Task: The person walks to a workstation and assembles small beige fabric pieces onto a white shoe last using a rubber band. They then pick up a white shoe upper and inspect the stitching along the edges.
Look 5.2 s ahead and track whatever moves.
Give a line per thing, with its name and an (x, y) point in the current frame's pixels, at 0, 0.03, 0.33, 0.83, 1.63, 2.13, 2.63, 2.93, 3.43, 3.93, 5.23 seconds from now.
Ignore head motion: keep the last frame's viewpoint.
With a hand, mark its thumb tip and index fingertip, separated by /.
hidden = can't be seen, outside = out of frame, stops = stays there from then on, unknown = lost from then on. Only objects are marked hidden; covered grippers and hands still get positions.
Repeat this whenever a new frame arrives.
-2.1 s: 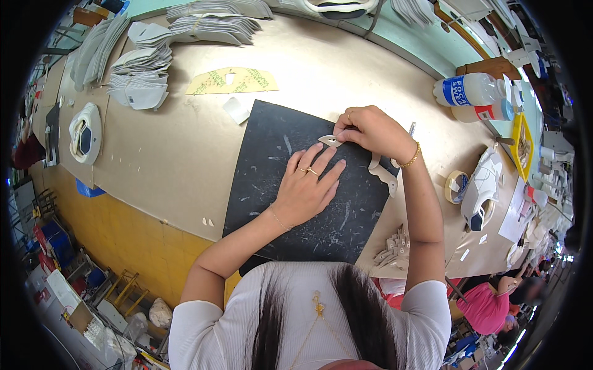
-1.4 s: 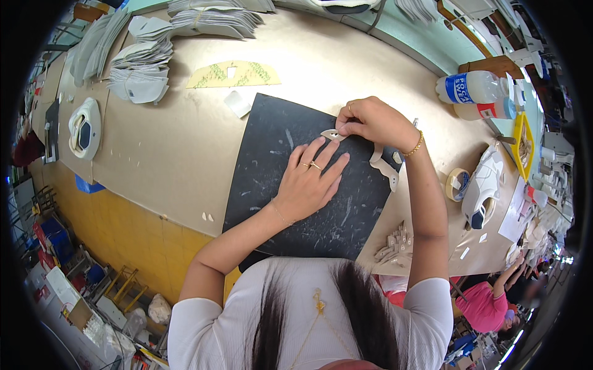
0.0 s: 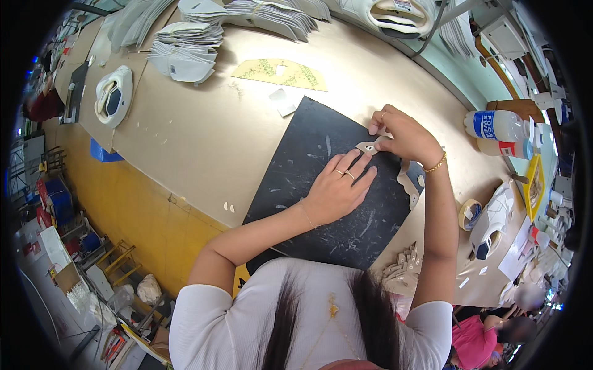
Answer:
single beige fabric strip: (404, 167) (404, 167) (404, 167) (404, 167) (404, 169) (405, 167) (405, 163) (404, 177) (404, 184) (400, 165) (398, 142)
right hand: (379, 145)/(376, 131) (378, 146)/(375, 131) (374, 148)/(375, 131) (372, 146)/(374, 133) (367, 144)/(374, 134) (364, 141)/(374, 135) (363, 140)/(374, 134) (365, 137)/(373, 132) (365, 128)/(368, 119) (361, 148)/(365, 135) (459, 210)/(484, 203)

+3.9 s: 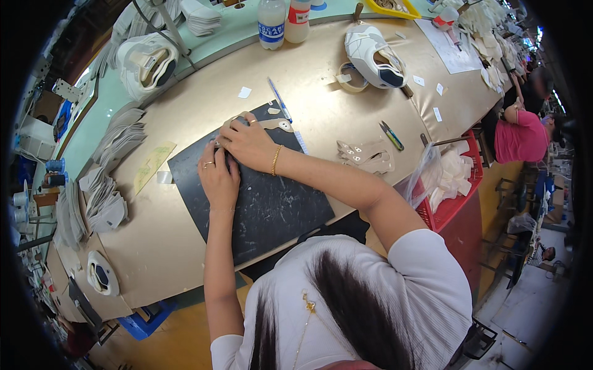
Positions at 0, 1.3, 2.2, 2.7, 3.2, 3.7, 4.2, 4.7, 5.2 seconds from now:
single beige fabric strip: (263, 123) (241, 116) stops
white shoe upper with navy heel: (374, 56) (374, 56) (401, 44) (402, 42) (401, 43) (405, 42) (406, 44) (403, 47) (381, 56)
right hand: (229, 147)/(223, 138) (331, 87)/(330, 59) (420, 43)/(410, 40) (421, 45)/(412, 39) (419, 46)/(410, 41) (423, 46)/(417, 37) (427, 53)/(419, 41) (416, 52)/(410, 46) (389, 64)/(384, 51)

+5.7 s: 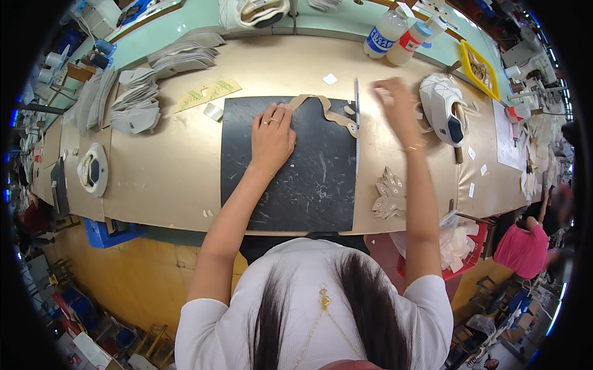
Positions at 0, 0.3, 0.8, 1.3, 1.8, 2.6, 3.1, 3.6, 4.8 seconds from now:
single beige fabric strip: (317, 97) (314, 97) (359, 118) (407, 177) hidden hidden hidden hidden hidden
stack of beige fabric pieces: (391, 195) (391, 195) (391, 195) (391, 195) (391, 195) (387, 191) (351, 208) (311, 214) (281, 187)
left hand: (290, 127)/(289, 109) (296, 130)/(297, 116) (286, 121)/(283, 103) (279, 120)/(278, 106) (277, 121)/(276, 105) (276, 121)/(273, 102) (377, 158)/(381, 164) (299, 217)/(324, 199) (276, 189)/(300, 176)
right hand: (372, 93)/(375, 87) (319, 101)/(325, 97) (362, 114)/(360, 114) (417, 177)/(414, 176) (417, 189)/(422, 192) (399, 187)/(411, 184) (357, 220)/(367, 200) (315, 208)/(322, 181) (401, 166)/(403, 165)

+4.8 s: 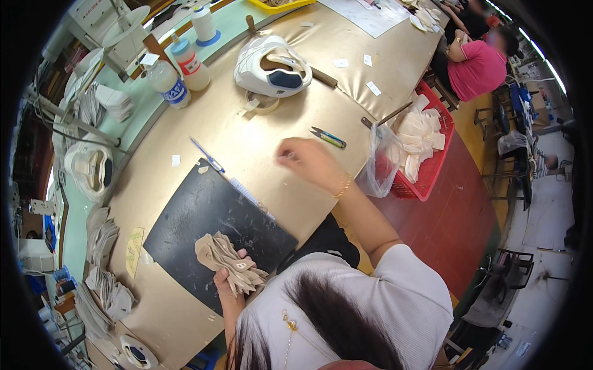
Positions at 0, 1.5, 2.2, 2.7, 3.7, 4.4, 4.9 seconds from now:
stack of beige fabric pieces: (228, 262) (248, 251) (240, 248) (230, 243) (230, 233) stops
white shoe upper with navy heel: (271, 67) (298, 35) (314, 67) (320, 67) stops
nested white shoe uppers with navy heels: (273, 69) (298, 37) (315, 68) (321, 69) stops
plastic bottle with blue label: (168, 84) (168, 84) (168, 84) (168, 84) (132, 98) stops
glue bottle with red label and blue cap: (190, 65) (190, 65) (190, 65) (190, 65) (190, 65) (210, 58) (167, 69)
left hand: (220, 272)/(229, 243) (247, 260)/(251, 232) (240, 260)/(240, 228) (228, 256)/(230, 223) (232, 245)/(233, 210) stops
right hand: (278, 161)/(281, 156) (307, 43)/(319, 24) (312, 89)/(312, 72) (233, 117)/(226, 107) (126, 98)/(139, 66) (196, 54)/(216, 28) (156, 75)/(170, 53)

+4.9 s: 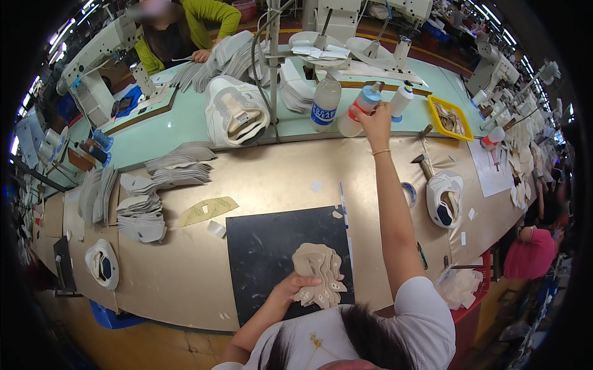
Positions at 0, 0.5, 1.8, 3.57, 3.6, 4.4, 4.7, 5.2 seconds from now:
stack of beige fabric pieces: (318, 273) (317, 274) (322, 269) (299, 278) (299, 276) (317, 297) (311, 289) (300, 288)
glue bottle with red label and blue cap: (359, 111) (348, 106) stops
rubber band: hidden hidden hidden (334, 244) (330, 245) (323, 282) (322, 307) (328, 272)
left hand: (320, 282)/(332, 259) (318, 280)/(330, 258) (326, 277)/(337, 256) (308, 286)/(311, 255) (307, 284)/(309, 254) (325, 305)/(331, 285) (312, 280)/(322, 272) (297, 303)/(316, 272)
right hand: (351, 108)/(370, 101) (362, 105)/(373, 103) (390, 75)/(385, 78) (338, 247)/(341, 229) (333, 254)/(333, 232) (330, 302)/(296, 266) (333, 321)/(305, 308) (332, 264)/(332, 262)

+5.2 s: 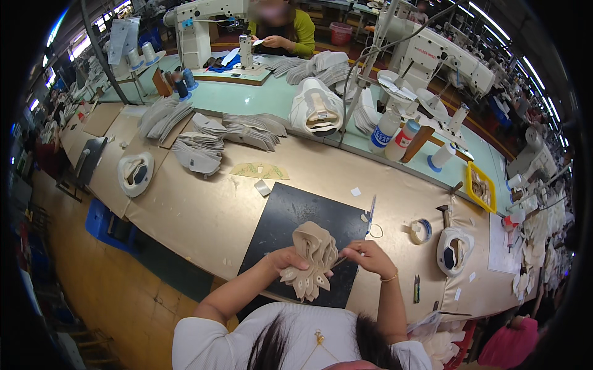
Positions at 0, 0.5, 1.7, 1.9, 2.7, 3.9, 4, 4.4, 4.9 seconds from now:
stack of beige fabric pieces: (312, 258) (300, 253) (333, 250) (331, 251) (306, 284) (314, 274) (316, 274) (320, 273) (324, 271)
rubber band: (337, 262) (326, 258) (359, 244) (354, 249) (318, 275) hidden hidden hidden hidden
left hand: (305, 268)/(330, 253) (294, 259)/(316, 247) (339, 261)/(343, 238) (336, 261)/(340, 239) (329, 274)/(323, 281) (324, 252)/(324, 269) (324, 251)/(327, 267) (320, 246)/(329, 261) (319, 244)/(334, 252)
right hand: (344, 254)/(344, 255) (335, 256)/(335, 259) (385, 229)/(394, 217) (356, 249)/(366, 222) (315, 285)/(305, 246) (320, 263)/(323, 246) (321, 261)/(325, 248) (322, 264)/(330, 252) (324, 267)/(335, 254)

